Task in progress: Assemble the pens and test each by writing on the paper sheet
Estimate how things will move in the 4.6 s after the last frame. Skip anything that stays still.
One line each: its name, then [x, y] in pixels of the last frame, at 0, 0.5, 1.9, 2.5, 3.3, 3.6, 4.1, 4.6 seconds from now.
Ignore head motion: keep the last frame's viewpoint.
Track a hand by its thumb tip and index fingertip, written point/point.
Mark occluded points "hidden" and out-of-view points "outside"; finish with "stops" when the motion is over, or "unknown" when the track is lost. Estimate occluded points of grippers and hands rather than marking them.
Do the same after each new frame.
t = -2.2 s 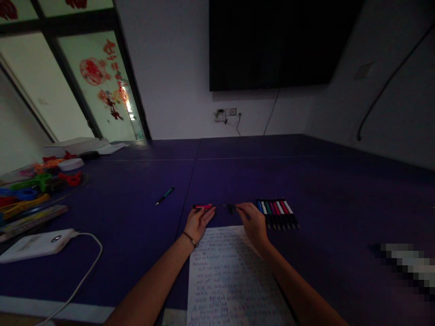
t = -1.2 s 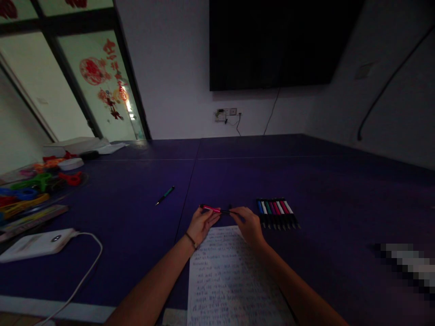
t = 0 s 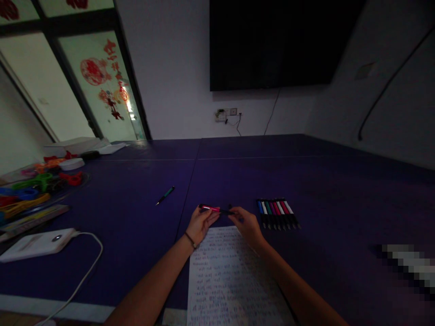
pink pen barrel: [211, 208] [212, 208] [214, 210] [205, 205] [202, 206] [204, 207] stops
thin pen refill: [225, 212] [225, 212] [226, 212] [220, 207] [219, 206] [217, 207] hidden hidden
left hand: [213, 210]/[211, 208] [213, 210]/[212, 208] [214, 212]/[212, 209] [206, 208]/[203, 207] [204, 208]/[199, 209] [205, 208]/[201, 208] stops
right hand: [230, 215]/[229, 212] [230, 214]/[231, 220] [229, 216]/[230, 222] [234, 213]/[229, 208] [238, 210]/[232, 208] [236, 210]/[232, 209] [238, 209]/[234, 204] [234, 214]/[228, 212]

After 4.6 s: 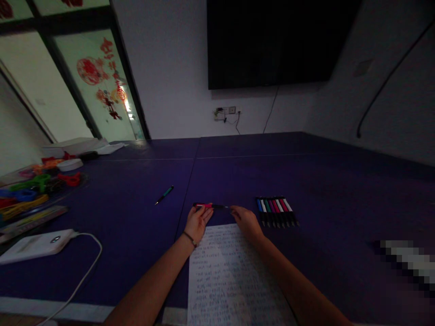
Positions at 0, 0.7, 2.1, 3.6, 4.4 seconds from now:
pink pen barrel: [205, 206] [207, 206] [209, 208] [223, 209] [227, 210]
black pen grip with tip: [224, 207] [223, 209] [223, 210] [226, 226] [229, 226]
left hand: [205, 206]/[204, 207] [208, 208]/[206, 207] [211, 209]/[208, 208] [221, 208]/[219, 200] [227, 206]/[226, 197]
right hand: [233, 212]/[227, 210] [231, 210]/[231, 210] [230, 212]/[230, 217] [224, 218]/[218, 214] [244, 206]/[226, 208]

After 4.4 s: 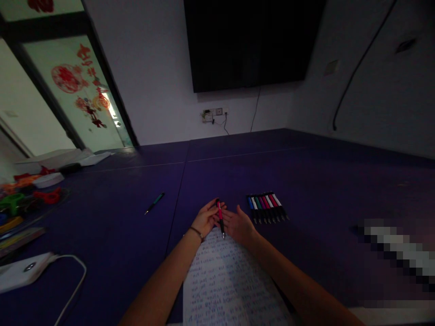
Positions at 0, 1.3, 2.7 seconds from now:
left hand: [218, 207]/[218, 199] [219, 210]/[218, 199] [195, 194]/[205, 194]

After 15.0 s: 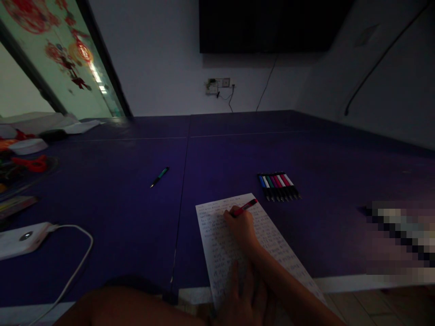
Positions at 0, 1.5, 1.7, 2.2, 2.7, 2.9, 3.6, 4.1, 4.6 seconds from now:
pink pen barrel: [245, 207] [242, 206] [242, 206] [248, 194] [241, 186] [242, 183] [234, 189] [225, 183] [227, 186]
black pen grip with tip: hidden hidden hidden hidden [245, 201] [245, 198] [237, 203] [230, 198] [230, 200]
left hand: [262, 316]/[275, 296] [262, 318]/[274, 295] [262, 317]/[274, 295] [266, 311]/[269, 290] [261, 254]/[253, 262] [225, 184]/[234, 200] [217, 182]/[233, 189] [226, 190]/[227, 184] [228, 194]/[232, 186]
right hand: [227, 213]/[230, 221] [226, 214]/[230, 222] [227, 214]/[231, 221] [230, 205]/[240, 213] [242, 186]/[239, 183] [250, 181]/[239, 179] [255, 178]/[236, 179] [259, 178]/[240, 176] [252, 181]/[237, 185]

